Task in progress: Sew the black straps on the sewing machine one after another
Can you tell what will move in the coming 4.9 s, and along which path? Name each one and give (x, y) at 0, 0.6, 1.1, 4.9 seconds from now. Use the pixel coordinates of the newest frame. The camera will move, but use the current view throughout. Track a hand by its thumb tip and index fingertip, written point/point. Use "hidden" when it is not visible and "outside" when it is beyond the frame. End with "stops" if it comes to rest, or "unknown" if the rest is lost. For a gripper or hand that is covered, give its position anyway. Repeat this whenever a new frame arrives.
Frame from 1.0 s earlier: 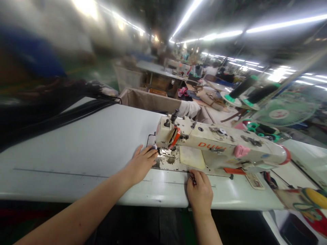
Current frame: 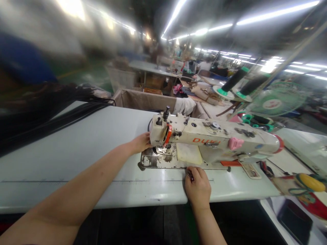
black strap: (150, 126) (143, 124) (134, 137) hidden
small thread snips: (191, 175) (190, 175) (190, 175) outside
left hand: (154, 145)/(158, 140) (149, 148)/(149, 149) (147, 157)/(150, 154) unknown
right hand: (191, 174)/(187, 170) (191, 174)/(187, 169) (190, 174)/(187, 170) (241, 243)/(236, 243)

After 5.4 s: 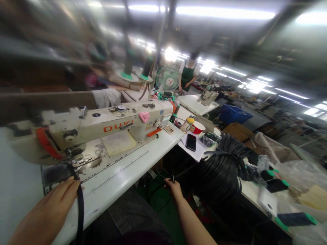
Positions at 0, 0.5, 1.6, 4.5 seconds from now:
black strap: hidden (87, 199) (68, 168) (46, 148)
black strap: (165, 185) (161, 182) (127, 162) (80, 182)
small thread snips: (173, 179) (174, 173) (129, 173) (95, 190)
right hand: (169, 174)/(168, 177) (167, 170)/(168, 170) (121, 181)/(127, 170) (91, 191)/(84, 184)

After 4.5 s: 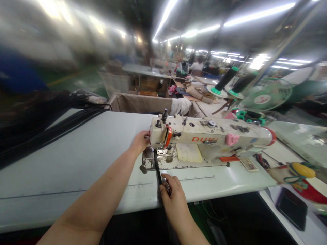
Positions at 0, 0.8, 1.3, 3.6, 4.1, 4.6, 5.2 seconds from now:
black strap: (149, 135) (122, 133) (108, 143) outside hidden hidden hidden
black strap: (158, 170) (155, 160) (155, 160) (155, 156) (155, 159) (158, 179) (154, 157)
small thread snips: (167, 186) (143, 171) (127, 170) hidden hidden (167, 175) (166, 178)
left hand: (153, 138)/(152, 137) (126, 155)/(124, 155) (112, 172)/(111, 169) outside (136, 171)/(142, 161) (157, 176)/(157, 163) (160, 179)/(156, 161)
right hand: (164, 185)/(161, 175) (141, 165)/(139, 174) (127, 162)/(124, 175) (160, 175)/(157, 163) (159, 179)/(156, 164) (166, 175)/(165, 167) (169, 180)/(164, 169)

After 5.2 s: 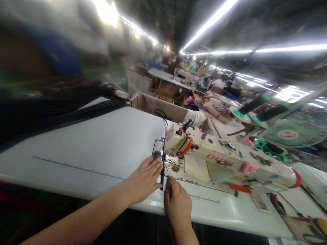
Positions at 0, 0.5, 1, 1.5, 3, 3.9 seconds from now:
black strap: (163, 162) (164, 159) (166, 115) (166, 115) (142, 129) (164, 175)
small thread snips: (169, 186) (169, 186) (168, 187) (168, 187) (168, 189) (176, 194)
left hand: (163, 185)/(163, 166) (161, 179)/(164, 167) (161, 170)/(164, 161) (159, 167)/(164, 161) (157, 154)/(158, 155) (158, 177)/(162, 167)
right hand: (172, 189)/(169, 176) (172, 191)/(169, 178) (171, 191)/(169, 179) (171, 190)/(168, 179) (171, 191)/(168, 183) (175, 192)/(172, 183)

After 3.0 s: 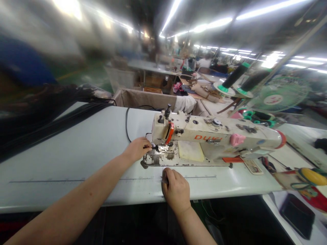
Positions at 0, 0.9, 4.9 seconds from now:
black strap: (127, 126) (157, 165) (160, 182)
small thread snips: (166, 177) (173, 180) (244, 224)
left hand: (150, 147)/(151, 148) (154, 168)/(157, 158) (154, 167)/(161, 162)
right hand: (169, 178)/(165, 171) (172, 178)/(168, 171) (233, 208)/(234, 207)

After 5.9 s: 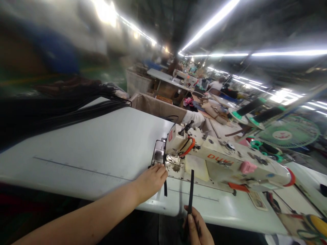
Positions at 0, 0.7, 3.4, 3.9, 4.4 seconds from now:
black strap: (165, 167) (164, 160) (164, 131) (151, 129) (136, 134)
black strap: hidden (181, 197) (165, 175) (166, 167) (166, 167)
small thread snips: hidden hidden (171, 189) (162, 183) (144, 168)
left hand: (161, 176)/(167, 173) (159, 173)/(165, 172) (164, 141)/(163, 141) (150, 141)/(147, 143) (132, 158)/(129, 156)

